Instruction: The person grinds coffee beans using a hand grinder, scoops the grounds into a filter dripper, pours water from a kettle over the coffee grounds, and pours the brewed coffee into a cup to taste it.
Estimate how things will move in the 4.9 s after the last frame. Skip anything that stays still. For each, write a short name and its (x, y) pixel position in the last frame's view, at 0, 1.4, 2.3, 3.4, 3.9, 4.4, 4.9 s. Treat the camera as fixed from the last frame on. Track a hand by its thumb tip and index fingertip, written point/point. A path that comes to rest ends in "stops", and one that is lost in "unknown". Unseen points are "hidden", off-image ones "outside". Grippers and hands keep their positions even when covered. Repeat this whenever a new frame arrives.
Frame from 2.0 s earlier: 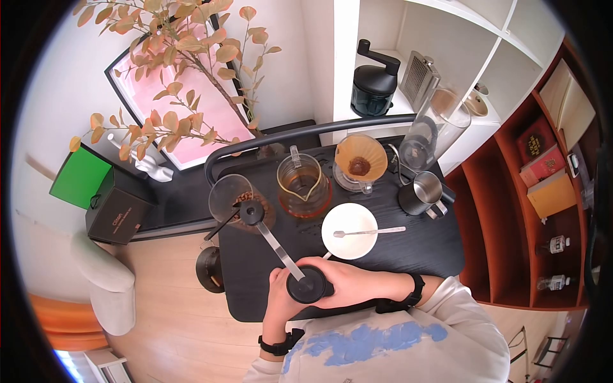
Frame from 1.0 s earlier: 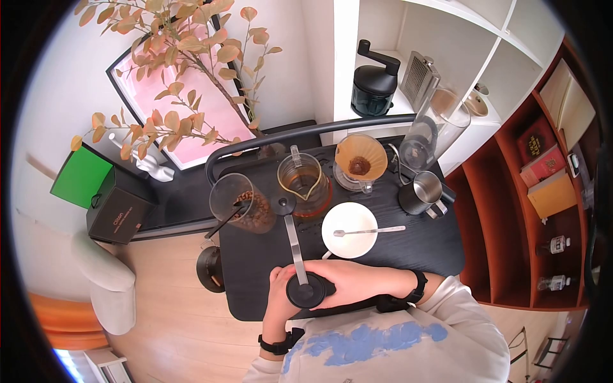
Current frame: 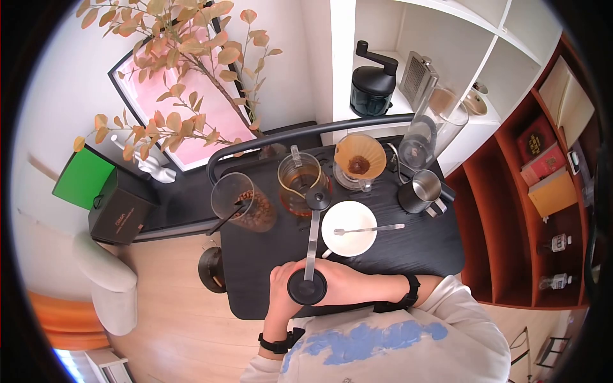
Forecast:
left hand: (313, 288)/(306, 268) (325, 301)/(315, 270) (318, 295)/(312, 274) (317, 295)/(314, 273) (316, 293)/(314, 274) (320, 293)/(311, 266) (322, 297)/(313, 271)
right hand: (307, 303)/(292, 269) (319, 314)/(300, 288) (317, 316)/(291, 286) (319, 315)/(294, 286) (315, 316)/(294, 287) (317, 311)/(293, 283) (317, 315)/(291, 281)

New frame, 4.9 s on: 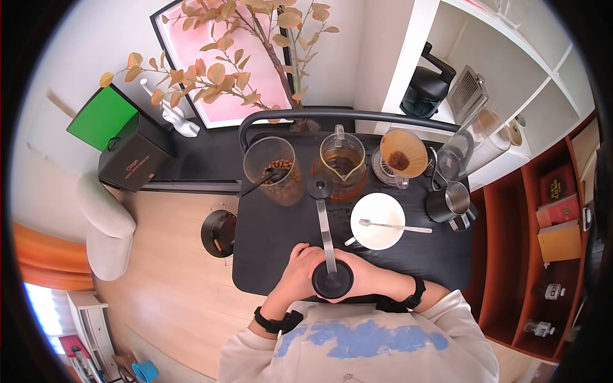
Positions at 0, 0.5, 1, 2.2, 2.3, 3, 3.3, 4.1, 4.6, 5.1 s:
black hand coffee grinder with metal crank: (332, 279) (335, 273) (337, 281) (323, 268) (324, 268) (322, 268) (319, 268) (322, 269) (327, 272) (331, 274)
left hand: (333, 284)/(331, 257) (334, 279)/(329, 253) (338, 296)/(338, 263) (333, 270)/(326, 247) (333, 270)/(324, 248) (333, 270)/(322, 247) (332, 270)/(326, 251) (332, 270)/(327, 252) (335, 275)/(329, 254) (336, 276)/(332, 256)
right hand: (327, 302)/(310, 263) (326, 295)/(314, 254) (341, 304)/(312, 276) (329, 284)/(309, 249) (331, 281)/(309, 250) (329, 282)/(309, 249) (313, 278)/(313, 242) (313, 282)/(314, 246) (326, 288)/(315, 254) (333, 295)/(313, 260)

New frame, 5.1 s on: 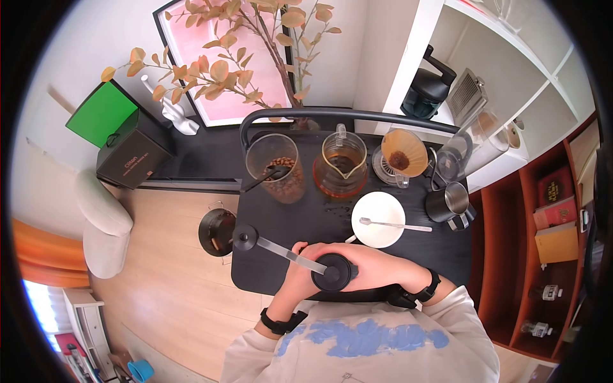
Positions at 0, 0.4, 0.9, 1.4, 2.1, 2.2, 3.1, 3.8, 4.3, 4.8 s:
black hand coffee grinder with metal crank: (332, 272) (329, 270) (324, 271) (323, 266) (318, 260) (319, 261) (284, 241) stops
white cup with handle: (378, 220) (378, 220) (378, 220) (378, 220) (378, 220) (378, 220) (378, 220) (378, 220) (367, 228) (358, 237)
long metal spoon: (396, 225) (396, 225) (396, 225) (396, 225) (396, 225) (396, 225) (396, 225) (396, 225) (385, 233) (377, 243)
left hand: (336, 275)/(333, 254) (336, 274)/(328, 252) (335, 275)/(327, 252) (334, 272)/(324, 252) (329, 269)/(315, 245) (331, 272)/(321, 246) (307, 251)/(289, 240) (327, 272)/(324, 263) (334, 264)/(333, 245) (328, 260)/(328, 251)
right hand: (334, 293)/(315, 257) (323, 289)/(316, 247) (313, 290)/(311, 252) (312, 282)/(314, 246) (323, 277)/(321, 240) (327, 280)/(323, 242) (391, 263)/(387, 255) (452, 206)/(426, 201) (424, 200)/(395, 206) (408, 182)/(399, 182)

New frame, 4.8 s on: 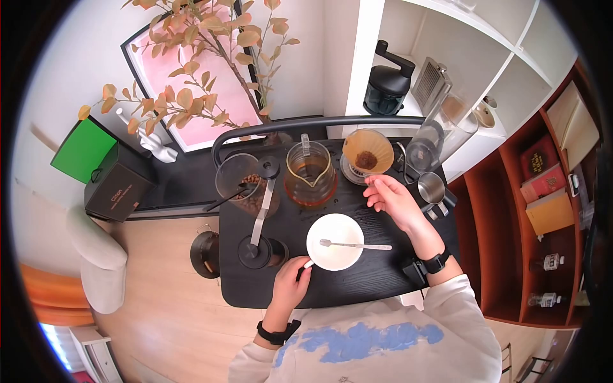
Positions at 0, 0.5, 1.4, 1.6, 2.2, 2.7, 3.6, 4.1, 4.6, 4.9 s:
clear dripper with brown paper filter: (367, 157) (375, 145) (307, 146) stops
small gray glass cup: hidden (349, 162) (349, 162) (349, 162) (357, 167) (357, 169) (336, 206) (344, 193) (358, 174) (351, 167)
right hand: (377, 181)/(368, 181) (384, 171)/(375, 171) (321, 176)/(315, 178) (333, 173)/(324, 171) (356, 186)/(372, 144) (358, 188)/(368, 145) (362, 222)/(338, 217) (357, 217)/(355, 182) (355, 189)/(374, 152) (351, 181)/(366, 146)

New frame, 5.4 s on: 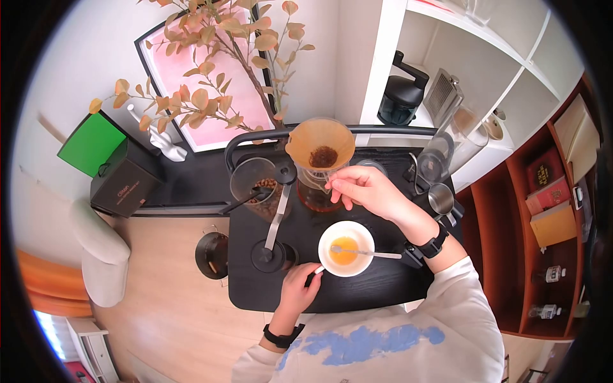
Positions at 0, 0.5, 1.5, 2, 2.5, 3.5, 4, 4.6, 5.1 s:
white cup with handle: (346, 249) (346, 249) (346, 249) (346, 249) (346, 249) (341, 250) (342, 251) (315, 287) (212, 307)
long metal spoon: (366, 253) (366, 253) (366, 253) (366, 253) (366, 253) (362, 249) (374, 255) (401, 248) (394, 239)
clear dripper with brown paper filter: (321, 153) (359, 126) (374, 166) (389, 171) (382, 171) stops
left hand: (319, 275)/(318, 265) (319, 274)/(319, 266) (320, 274)/(319, 266) (320, 274)/(318, 266) (319, 274)/(318, 266) (326, 279)/(322, 276) (325, 275)/(330, 282) (286, 306)/(291, 316) (201, 324)/(210, 332)
right hand: (334, 185)/(325, 184) (381, 160)/(370, 162) (381, 191)/(382, 197) (395, 193)/(398, 201) (389, 191)/(386, 198) (380, 249)/(373, 242) (395, 267)/(393, 265) (438, 252)/(422, 254) (430, 239)/(415, 243)

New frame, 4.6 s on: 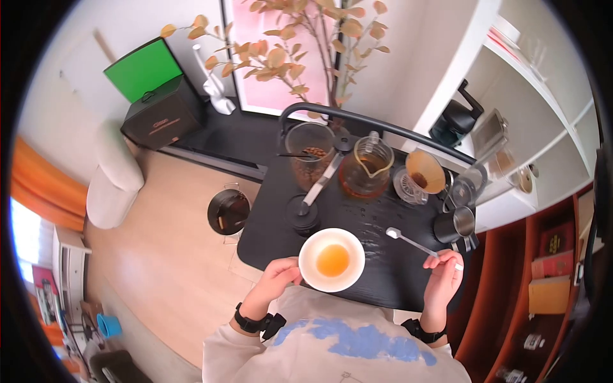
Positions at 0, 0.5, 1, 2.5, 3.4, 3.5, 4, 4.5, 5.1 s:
white cup with handle: (331, 259) (219, 250) (193, 219) (192, 206) (163, 216) (166, 223) (359, 268) (385, 236) (384, 236)
long metal spoon: (421, 248) (417, 239) (423, 237) (438, 235) (437, 243) (436, 246) (432, 276) (406, 253) (401, 245)
left hand: (296, 270)/(297, 281) (199, 264)/(204, 275) (182, 225)/(185, 231) (199, 206)/(199, 211) (155, 239)/(161, 247) (151, 247)/(158, 257) (326, 262)/(327, 274) (356, 248)/(356, 250) (286, 247)/(289, 242)
right hand: (454, 262)/(438, 260) (448, 249)/(434, 249) (453, 249)/(440, 251) (464, 251)/(454, 249) (463, 260)/(453, 258) (463, 262)/(453, 258) (465, 282)/(453, 280) (427, 259)/(420, 259) (433, 258)/(436, 246)

